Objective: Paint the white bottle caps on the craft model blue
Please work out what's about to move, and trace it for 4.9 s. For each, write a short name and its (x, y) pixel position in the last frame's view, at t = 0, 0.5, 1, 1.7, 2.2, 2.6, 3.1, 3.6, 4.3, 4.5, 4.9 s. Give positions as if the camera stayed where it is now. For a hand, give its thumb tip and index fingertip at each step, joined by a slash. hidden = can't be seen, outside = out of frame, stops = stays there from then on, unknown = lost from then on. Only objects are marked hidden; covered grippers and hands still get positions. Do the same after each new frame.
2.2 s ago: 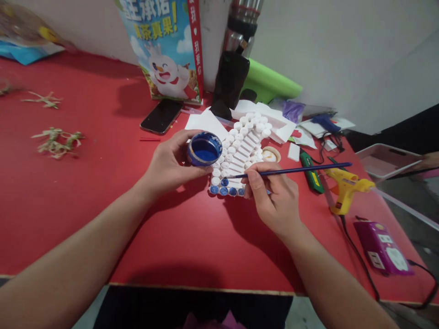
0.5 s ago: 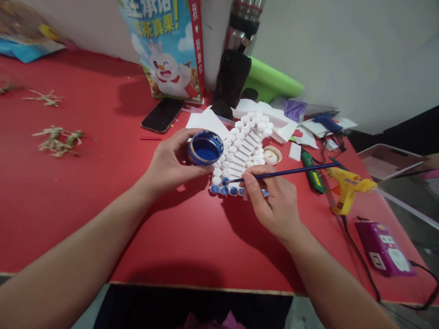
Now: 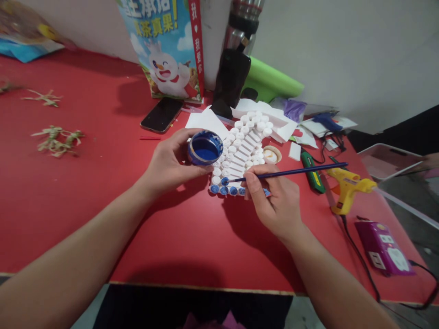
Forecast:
small jar of blue paint: (205, 149) (205, 149) (205, 149) (205, 149) (205, 149) (204, 149) (204, 149) (205, 150) (205, 151) (208, 155) (213, 162)
long blue paintbrush: (287, 173) (284, 175) (279, 178) (278, 179) (277, 179) (279, 181) (291, 173) (311, 166) (352, 131) (319, 145) (317, 147)
left hand: (217, 169)/(209, 136) (218, 170)/(210, 137) (217, 169)/(209, 137) (218, 169)/(209, 137) (216, 169)/(209, 136) (215, 168)/(209, 136) (216, 168)/(208, 135) (217, 170)/(209, 136) (217, 171)/(210, 138) (218, 175)/(214, 142) (221, 182)/(220, 149)
right hand: (247, 176)/(245, 183) (242, 176)/(239, 179) (239, 179)/(235, 184) (238, 179)/(235, 186) (239, 179)/(235, 186) (238, 178)/(234, 186) (251, 172)/(248, 179) (268, 167)/(262, 179) (307, 114)/(288, 127) (283, 139)/(275, 151) (263, 145)/(262, 159)

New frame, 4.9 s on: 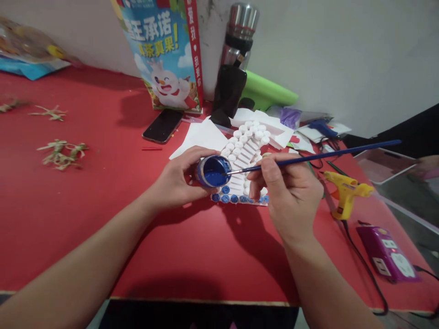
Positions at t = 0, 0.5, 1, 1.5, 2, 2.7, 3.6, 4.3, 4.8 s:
small jar of blue paint: (214, 172) (215, 173) (215, 174) (215, 174) (206, 162) (199, 154) stops
long blue paintbrush: (312, 158) (302, 161) (300, 161) (315, 163) (322, 154) (280, 180) (272, 182) (275, 180) (277, 179)
left hand: (223, 190)/(221, 159) (221, 191)/(223, 160) (220, 192)/(224, 160) (220, 191)/(224, 160) (217, 180)/(210, 149) (213, 172)/(201, 143) stops
right hand: (262, 156)/(261, 168) (250, 167)/(248, 174) (248, 166)/(248, 175) (255, 163)/(252, 172) (271, 145)/(269, 161) (244, 178)/(243, 186) (237, 181)/(237, 188) (241, 179)/(242, 187) (243, 179)/(243, 188)

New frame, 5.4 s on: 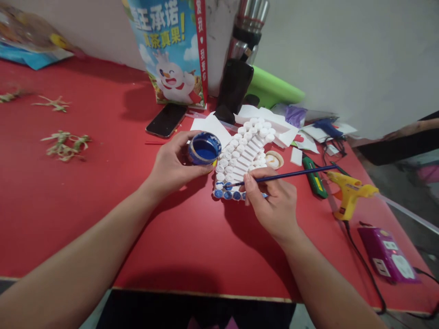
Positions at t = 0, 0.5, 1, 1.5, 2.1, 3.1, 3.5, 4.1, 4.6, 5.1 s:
right hand: (247, 176)/(247, 186) (243, 178)/(242, 184) (238, 180)/(238, 187) (243, 180)/(242, 187) (246, 177)/(245, 184) (244, 177)/(244, 184) (243, 177)/(242, 182) (243, 176)/(242, 183) (241, 177)/(241, 183) (246, 175)/(245, 182)

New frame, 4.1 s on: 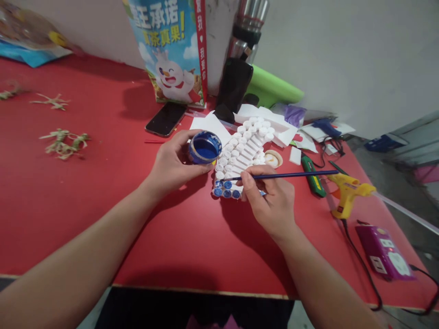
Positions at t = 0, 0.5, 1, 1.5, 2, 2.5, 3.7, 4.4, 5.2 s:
small jar of blue paint: (204, 149) (205, 148) (205, 149) (205, 149) (205, 149) (206, 150) (205, 150) (204, 149) (219, 172)
long blue paintbrush: (279, 175) (274, 176) (280, 173) (276, 175) (284, 177) (278, 178) (287, 163) (296, 159) (320, 172)
left hand: (219, 170)/(208, 139) (219, 169)/(208, 138) (219, 170)/(208, 139) (220, 169)/(209, 139) (220, 170)/(208, 139) (220, 169)/(208, 139) (219, 169)/(207, 139) (220, 169)/(207, 138) (225, 188)/(229, 159)
right hand: (242, 175)/(241, 182) (240, 175)/(240, 182) (245, 173)/(244, 181) (244, 174)/(244, 183) (244, 176)/(243, 185) (239, 178)/(239, 186) (268, 155)/(270, 175) (292, 142)/(287, 162) (263, 166)/(256, 175)

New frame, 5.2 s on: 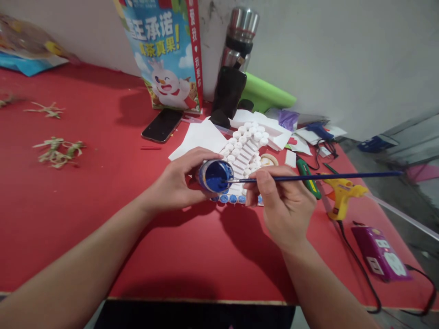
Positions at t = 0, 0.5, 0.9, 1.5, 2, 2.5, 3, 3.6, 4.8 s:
small jar of blue paint: (215, 177) (217, 179) (202, 156) stops
long blue paintbrush: (312, 177) (306, 178) (331, 181) (270, 182) (267, 181) (269, 179) (270, 179) (273, 180) (274, 178)
left hand: (221, 193)/(225, 164) (221, 195)/(225, 166) (217, 176)/(205, 146) (215, 173)/(202, 142) (216, 174)/(203, 144) stops
right hand: (258, 172)/(252, 180) (250, 175)/(245, 183) (270, 170)/(261, 180) (233, 180)/(230, 190) (231, 181)/(229, 191) (236, 179)/(233, 188) (237, 178)/(234, 188) (236, 179)/(233, 188) (239, 178)/(237, 189)

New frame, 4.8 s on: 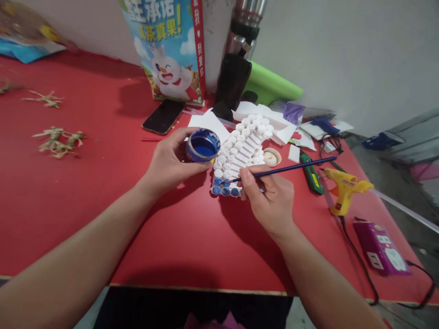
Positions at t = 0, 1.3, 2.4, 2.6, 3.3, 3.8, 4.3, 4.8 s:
small jar of blue paint: (203, 146) (203, 147) (202, 149) (202, 146) (225, 148) (236, 185) (234, 183) (234, 182)
long blue paintbrush: (277, 171) (282, 172) (371, 139) (360, 122) (353, 141) (410, 149) (336, 158) (328, 158)
left hand: (218, 168)/(206, 137) (218, 168)/(206, 136) (217, 166)/(205, 136) (218, 166)/(206, 134) (235, 172)/(230, 138) (238, 200)/(246, 170) (235, 194)/(243, 168) (237, 194)/(243, 167)
right hand: (241, 170)/(239, 182) (241, 171)/(238, 180) (335, 124)/(325, 134) (336, 108)/(327, 123) (363, 121)/(335, 141) (333, 149)/(321, 168) (275, 164)/(280, 176) (272, 165)/(276, 176)

